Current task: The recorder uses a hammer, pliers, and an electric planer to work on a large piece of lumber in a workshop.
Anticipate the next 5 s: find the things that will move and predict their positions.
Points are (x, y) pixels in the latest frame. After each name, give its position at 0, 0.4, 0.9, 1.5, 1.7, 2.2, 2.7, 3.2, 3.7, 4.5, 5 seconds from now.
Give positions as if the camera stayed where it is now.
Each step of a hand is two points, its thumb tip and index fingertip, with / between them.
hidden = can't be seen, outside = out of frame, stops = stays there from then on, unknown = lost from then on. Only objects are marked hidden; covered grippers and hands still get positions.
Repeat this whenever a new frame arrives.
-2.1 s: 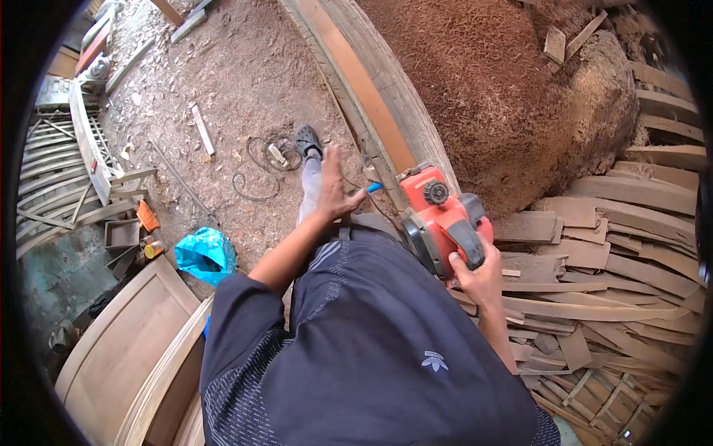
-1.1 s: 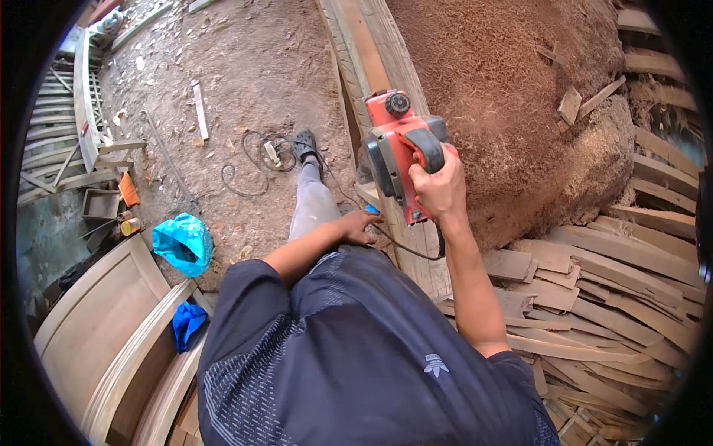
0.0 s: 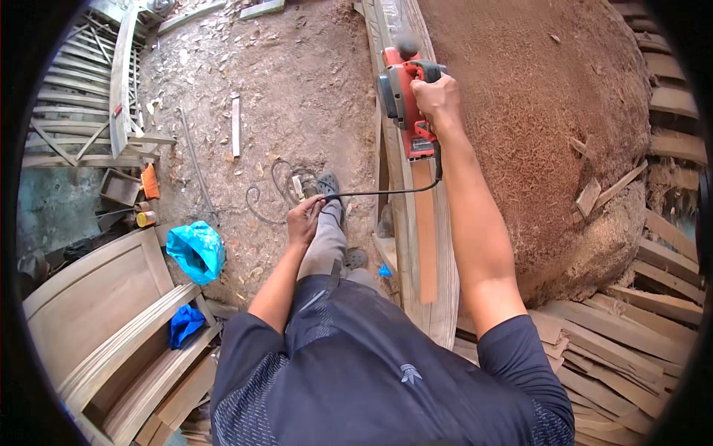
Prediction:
red electric planer: (409, 103) (402, 51) (394, 13) outside outside outside outside outside outside outside outside
black power cord: (379, 193) (368, 132) (361, 73) (353, 30) (354, 17) (353, 1) outside outside outside outside (366, 117)
left hand: (324, 202)/(323, 195) (310, 156)/(307, 153) (304, 105)/(300, 106) (300, 69)/(296, 70) (301, 56)/(297, 58) (303, 36)/(300, 39) (306, 24)/(304, 28) (311, 15)/(307, 19) (313, 5)/(310, 8) (340, 22)/(337, 27) (294, 127)/(295, 127)
right hand: (418, 81)/(420, 87) (408, 32)/(411, 41) outside/(403, 9) outside outside outside outside outside outside outside outside

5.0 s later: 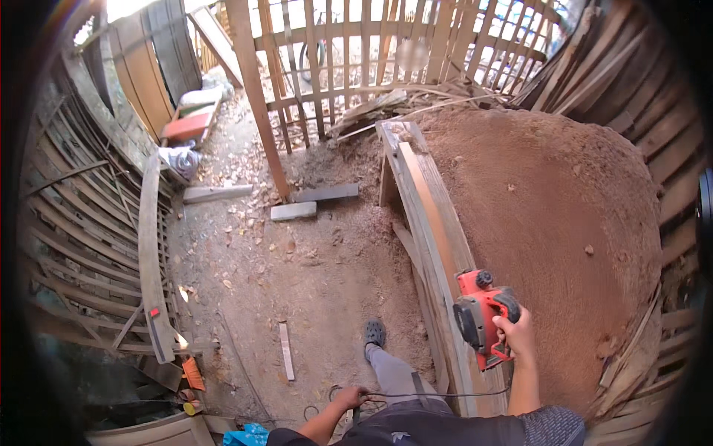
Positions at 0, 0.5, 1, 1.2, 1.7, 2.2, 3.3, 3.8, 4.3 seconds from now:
red electric planer: (483, 317) outside outside outside outside outside outside outside outside
long wooden plank: (439, 234) (439, 234) (439, 234) (439, 234) (439, 234) outside outside outside outside
black power cord: (437, 395) outside outside stops
left hand: (368, 397)/(367, 392) outside/(373, 440) outside/(440, 445) outside outside unknown
right hand: (497, 316)/(501, 311) outside outside outside outside outside outside outside outside

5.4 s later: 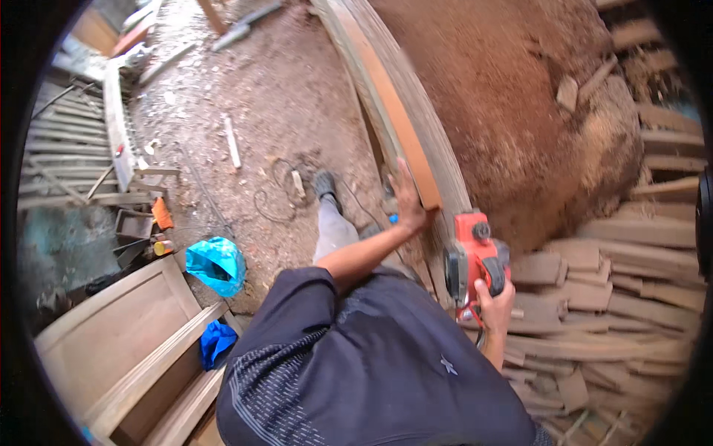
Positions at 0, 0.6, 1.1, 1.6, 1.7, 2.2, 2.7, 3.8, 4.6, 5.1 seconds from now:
red electric planer: (475, 263) (452, 235) (422, 162) (396, 103) (393, 95) (374, 57) (359, 34) outside outside outside
long wooden plank: (384, 89) (367, 51) stops
black power cord: (479, 332) (479, 332) (445, 257) (421, 202) (411, 195) (377, 144) (353, 95) (310, 14) outside outside
left hand: (440, 205)/(409, 163) (376, 228)/(366, 192) (420, 258)/(432, 237) (394, 219)/(391, 212) (378, 212)/(375, 205) (337, 168)/(336, 165) (314, 120)/(314, 117) (284, 52)/(284, 53) (281, 29)/(280, 30) (281, 19)/(279, 20)
right hand: (481, 281)/(488, 273) (460, 258)/(466, 250) (434, 172)/(441, 161) (404, 93)/(411, 93) (399, 82)/(404, 84) (376, 42)/(380, 47) (363, 18)/(368, 22) outside outside outside

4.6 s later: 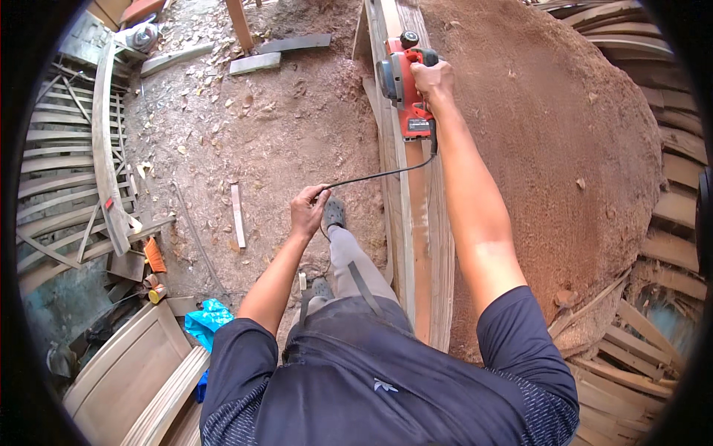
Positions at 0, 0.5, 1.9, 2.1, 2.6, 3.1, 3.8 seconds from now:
red electric planer: (407, 86) (399, 49) (418, 70) (399, 196) (428, 397) (425, 437) (427, 425)
long wooden plank: (417, 178) (417, 178) (417, 178) (417, 178) (417, 178) (417, 178) (404, 371)
black power cord: (379, 175) (377, 127) (386, 214) (382, 286) (366, 381) hidden hidden
left hand: (329, 191)/(327, 186) (330, 158)/(327, 154) (324, 244)/(323, 233) (308, 282)/(313, 270) (329, 323)/(329, 307) (407, 387)/(399, 349) (409, 407)/(406, 393)
right hand: (415, 65)/(418, 75) (398, 29)/(403, 38) (431, 79)/(434, 70) (413, 208)/(415, 183) (430, 410)/(438, 399) (424, 442)/(430, 440) (426, 430)/(430, 426)

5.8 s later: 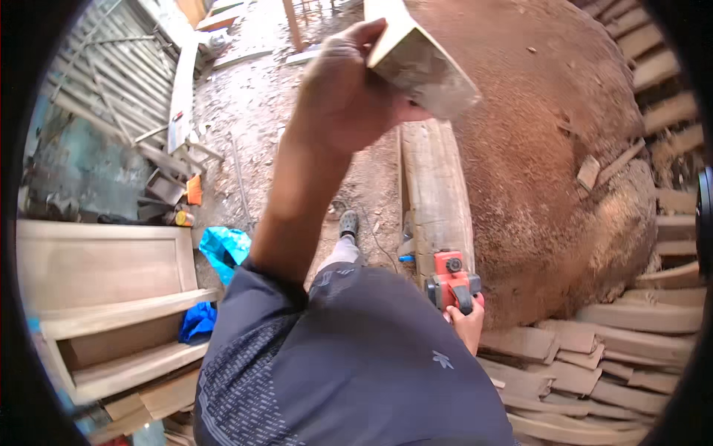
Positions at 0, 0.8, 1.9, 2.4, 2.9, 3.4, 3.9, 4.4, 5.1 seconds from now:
red electric planer: (452, 285) (446, 289) (467, 313) (462, 310) (453, 283) (455, 289) stops
long wooden plank: (403, 45) (412, 120) (419, 105) (428, 113) (415, 101) (422, 94) (425, 85) (422, 88) (434, 113)
wooden marking gauge: (566, 128) (566, 128) (566, 128) (566, 128) (566, 128) (566, 128) (570, 134) (597, 132) (529, 155)
left hand: (380, 27)/(425, 24) (438, 213)/(420, 190) (455, 205)/(427, 185) (450, 192)/(414, 164) (435, 135)/(395, 126) (428, 144)/(403, 121) (428, 150)/(406, 125) (427, 147)/(403, 124) (532, 170)/(537, 147)
right hand: (451, 308)/(458, 302) (440, 304)/(451, 295) (465, 327)/(473, 325) (457, 322)/(466, 317) (447, 294)/(461, 287) (560, 167)/(564, 170) (579, 131)/(576, 145) (606, 149)/(606, 157) (543, 245)/(560, 243)

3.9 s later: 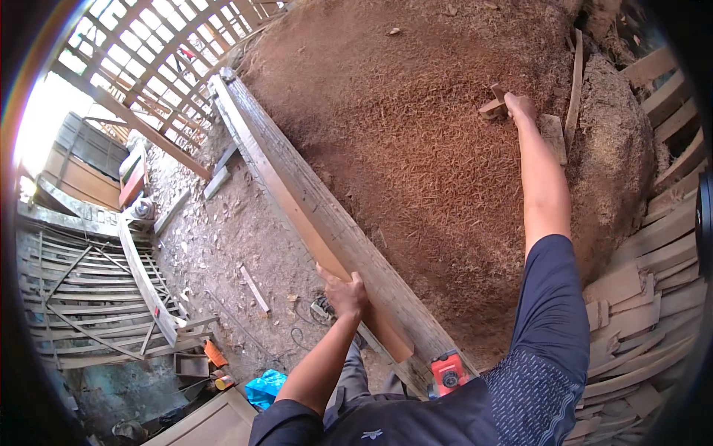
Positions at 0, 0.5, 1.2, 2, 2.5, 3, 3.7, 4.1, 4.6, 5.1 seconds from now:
red electric planer: (451, 379) (451, 379) (451, 379) (451, 379) (451, 379) (451, 379) (457, 388) (467, 398) stops
long wooden plank: (295, 217) (294, 226) (314, 285) (314, 285) (314, 285) (314, 285) (314, 285) (314, 285) (314, 285) (320, 270)
wooden marking gauge: (496, 105) (538, 111) (438, 369) outside outside outside outside outside (416, 404) (397, 379)
left hand: (351, 275)/(313, 266) (348, 269)/(310, 262) (457, 326)/(451, 290) (433, 396)/(436, 358) (436, 415)/(454, 388) (411, 382)/(412, 359) (474, 401)/(468, 399) (485, 415)/(484, 408) (396, 338)/(377, 305) (337, 256)/(299, 248)
right hand: (502, 89)/(509, 109) (558, 117)/(560, 120) (519, 347)/(544, 321) (505, 399)/(504, 380) (521, 437)/(490, 401) (486, 438)/(493, 389) (558, 432)/(570, 409) (558, 425)/(565, 395) (455, 358)/(460, 322) (424, 347)/(425, 313)

